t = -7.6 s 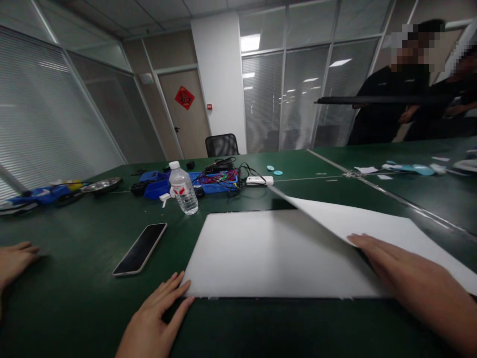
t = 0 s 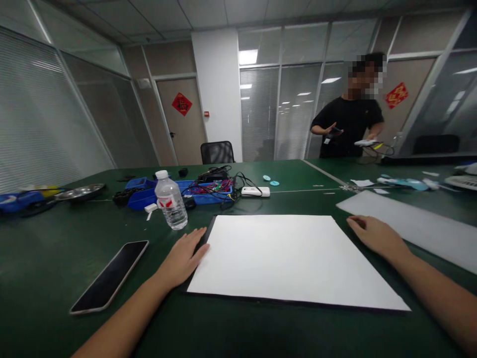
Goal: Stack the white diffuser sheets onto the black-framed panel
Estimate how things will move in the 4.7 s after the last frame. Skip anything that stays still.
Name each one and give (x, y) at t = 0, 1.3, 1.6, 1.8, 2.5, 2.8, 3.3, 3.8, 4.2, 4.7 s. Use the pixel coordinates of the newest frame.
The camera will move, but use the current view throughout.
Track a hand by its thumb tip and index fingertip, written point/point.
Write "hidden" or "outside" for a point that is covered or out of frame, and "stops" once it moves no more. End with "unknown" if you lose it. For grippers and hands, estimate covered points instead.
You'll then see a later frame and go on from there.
opaque white sheet: (279, 256) (284, 271) (283, 267) (279, 260) stops
translucent diffuser sheet: (417, 225) (375, 218) (389, 225) (398, 230) (350, 249) (313, 259) (286, 287) (281, 263) (278, 259) (273, 259)
left hand: (207, 244)/(206, 230) (211, 245)/(214, 235) (211, 243)/(214, 228) (212, 246)/(218, 228) (211, 247)/(217, 231) (213, 246)/(215, 230) (217, 247)/(215, 230) (214, 244)/(214, 231) (211, 239)/(209, 231) (208, 238)/(208, 230)
right hand: (346, 220)/(347, 223) (346, 224)/(356, 214) unknown

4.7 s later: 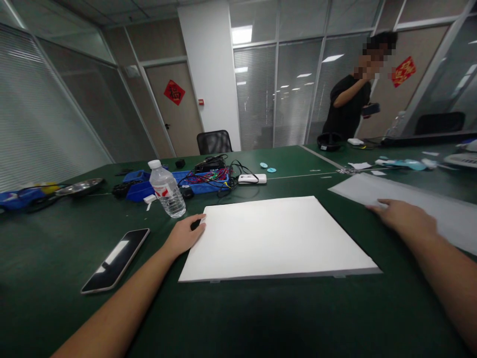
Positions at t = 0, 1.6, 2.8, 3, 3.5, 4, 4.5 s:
translucent diffuser sheet: (406, 205) hidden (272, 239) stops

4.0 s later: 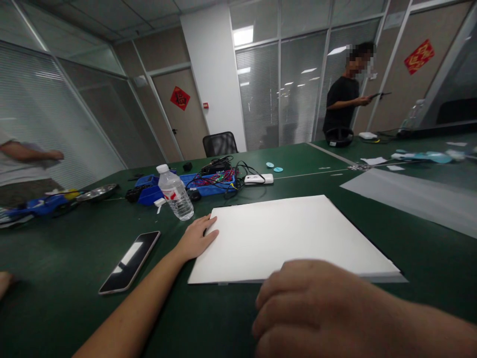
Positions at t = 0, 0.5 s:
right hand: outside/(266, 356) (367, 200)/(364, 208)

